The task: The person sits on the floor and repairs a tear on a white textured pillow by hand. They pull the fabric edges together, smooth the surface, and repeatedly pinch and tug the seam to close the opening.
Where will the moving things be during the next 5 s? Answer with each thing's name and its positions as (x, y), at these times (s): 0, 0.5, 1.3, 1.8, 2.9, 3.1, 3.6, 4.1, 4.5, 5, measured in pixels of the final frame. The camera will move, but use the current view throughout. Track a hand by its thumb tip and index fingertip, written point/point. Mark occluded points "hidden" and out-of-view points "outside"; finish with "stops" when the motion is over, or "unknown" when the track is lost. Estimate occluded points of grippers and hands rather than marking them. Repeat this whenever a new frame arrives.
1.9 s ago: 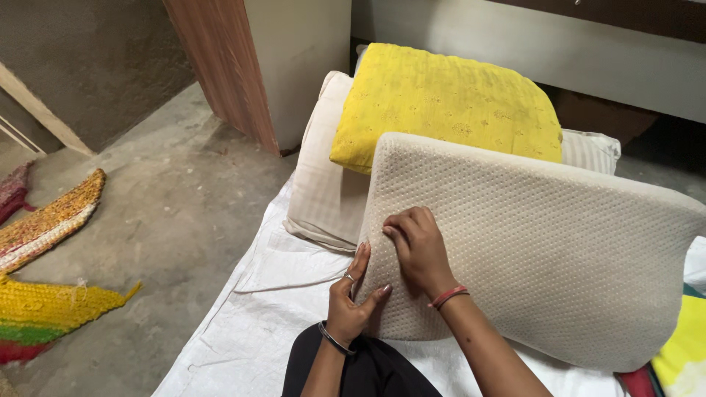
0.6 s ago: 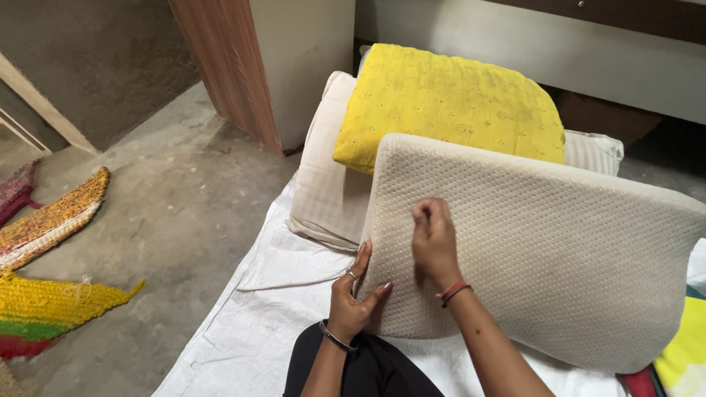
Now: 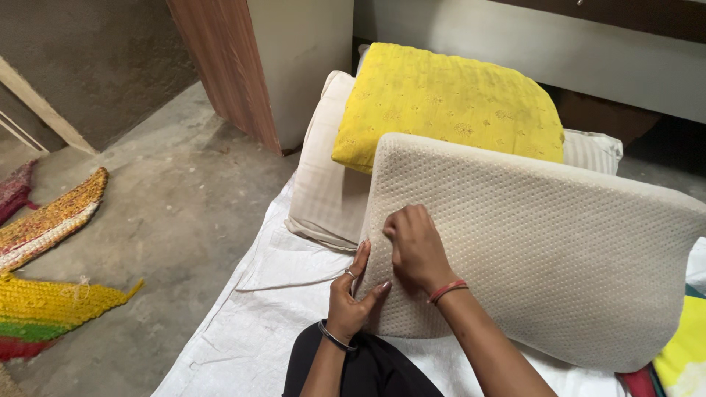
left hand: (388, 286)/(368, 243) (387, 286)/(368, 243) (386, 287)/(369, 243) (388, 287)/(369, 243) (386, 287)/(367, 243) (373, 276)/(364, 243) (405, 284)/(402, 244) (401, 275)/(373, 242) (386, 273)/(367, 250) (398, 288)/(372, 254)
right hand: (392, 228)/(394, 227) (395, 241)/(397, 237) (379, 232)/(382, 227) (393, 228)/(395, 226) (428, 214)/(430, 215) (434, 240)/(440, 241) (458, 249)/(461, 246) (437, 260)/(436, 255) (454, 258)/(453, 256) (451, 266)/(452, 257)

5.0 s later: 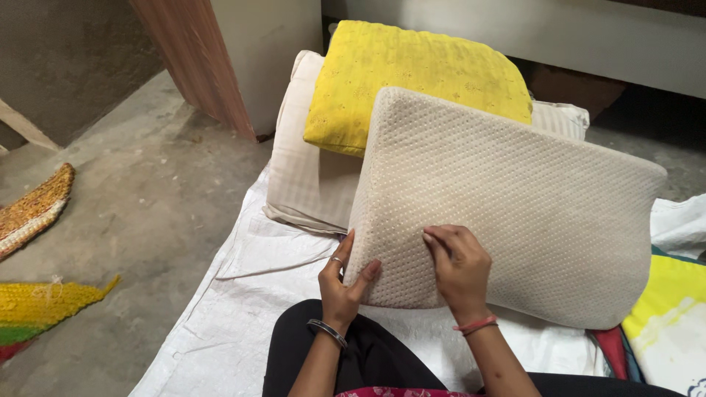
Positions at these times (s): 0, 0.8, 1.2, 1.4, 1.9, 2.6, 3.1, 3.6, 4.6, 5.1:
right hand: (428, 237)/(428, 228) (452, 218)/(451, 219) (408, 240)/(410, 234) (423, 226)/(423, 225) (417, 230)/(418, 232) (433, 217)/(432, 221) (438, 204)/(439, 204) (450, 227)/(451, 227) (470, 254)/(470, 253) (478, 241)/(476, 243)

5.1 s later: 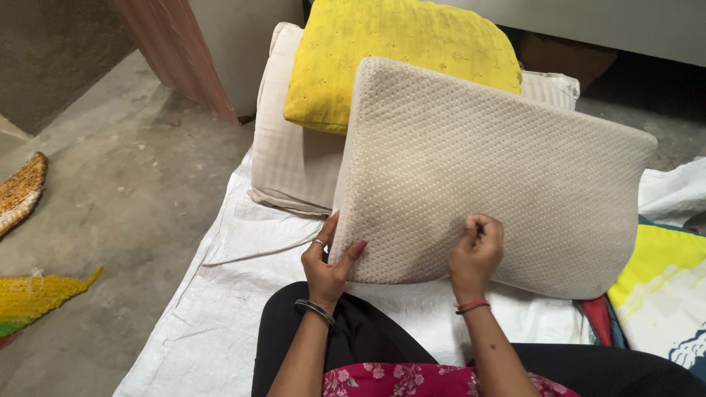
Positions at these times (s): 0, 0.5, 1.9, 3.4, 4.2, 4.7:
right hand: (468, 218)/(466, 220) (448, 226)/(447, 226) (388, 192)/(389, 189) (398, 186)/(398, 188) (388, 188)/(389, 189) (370, 195)/(371, 194)

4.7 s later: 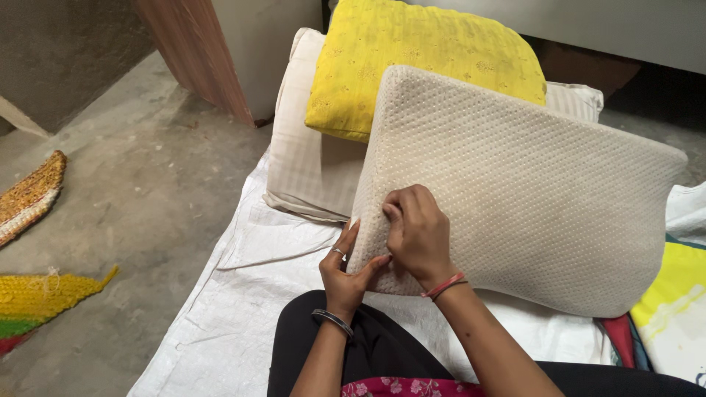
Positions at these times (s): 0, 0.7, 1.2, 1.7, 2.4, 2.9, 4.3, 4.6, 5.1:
left hand: (388, 259)/(359, 223) (388, 260)/(359, 222) (387, 260)/(359, 222) (384, 264)/(359, 223) (355, 252)/(357, 223) (357, 251)/(358, 222) (371, 263)/(359, 224) (362, 258)/(359, 224) (378, 266)/(362, 223)
right hand: (390, 206)/(391, 205) (387, 201)/(386, 201) (378, 218)/(380, 215) (417, 203)/(419, 206) (428, 240)/(425, 236) (430, 243)/(413, 242) (414, 243)/(412, 230) (403, 244)/(406, 228) (394, 239)/(397, 229)

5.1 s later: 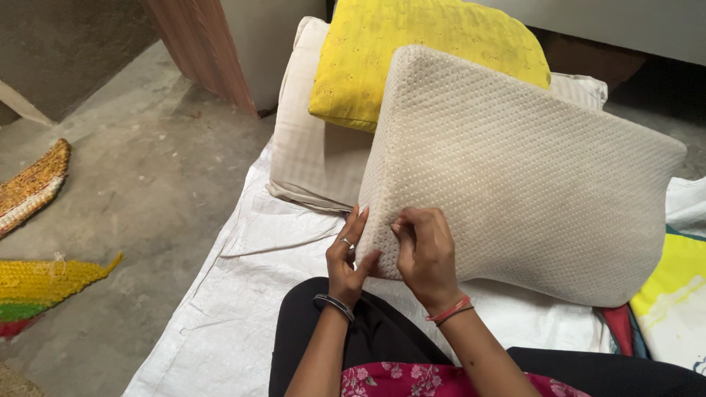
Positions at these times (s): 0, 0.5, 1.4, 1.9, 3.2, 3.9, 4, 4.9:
left hand: (383, 252)/(366, 210) (395, 261)/(366, 209) (397, 258)/(366, 209) (396, 255)/(367, 210) (396, 258)/(366, 209) (408, 284)/(369, 209) (411, 281)/(370, 209) (408, 268)/(370, 209)
right hand: (400, 224)/(403, 214) (391, 237)/(398, 229) (417, 230)/(411, 227) (400, 166)/(404, 162) (390, 237)/(392, 229) (407, 220)/(410, 225) (410, 221)/(408, 221) (407, 237)/(410, 232)

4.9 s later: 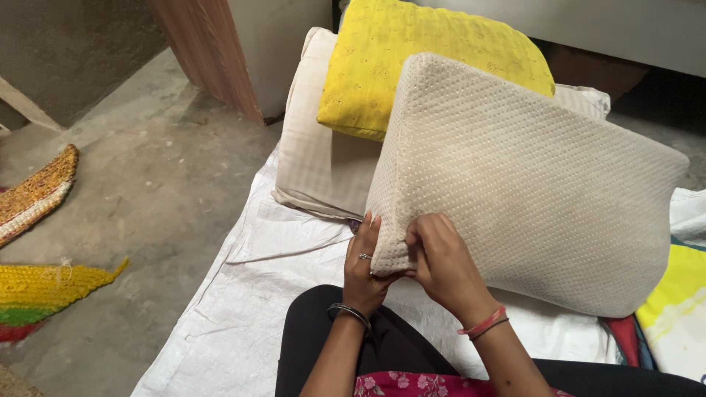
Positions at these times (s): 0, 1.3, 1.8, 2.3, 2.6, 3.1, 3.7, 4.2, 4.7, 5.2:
left hand: (414, 274)/(377, 216) (384, 253)/(371, 216) (394, 255)/(370, 213) (408, 262)/(366, 208) (408, 260)/(364, 208) (409, 258)/(363, 218) (409, 261)/(368, 210) stops
right hand: (414, 244)/(417, 239) (374, 272)/(374, 260) (395, 276)/(390, 269) (439, 236)/(444, 229) (435, 223)/(441, 218) (247, 154)/(236, 127) (435, 182)/(440, 175) (404, 196)/(408, 191) (415, 187)/(421, 176) (422, 171)/(424, 174)

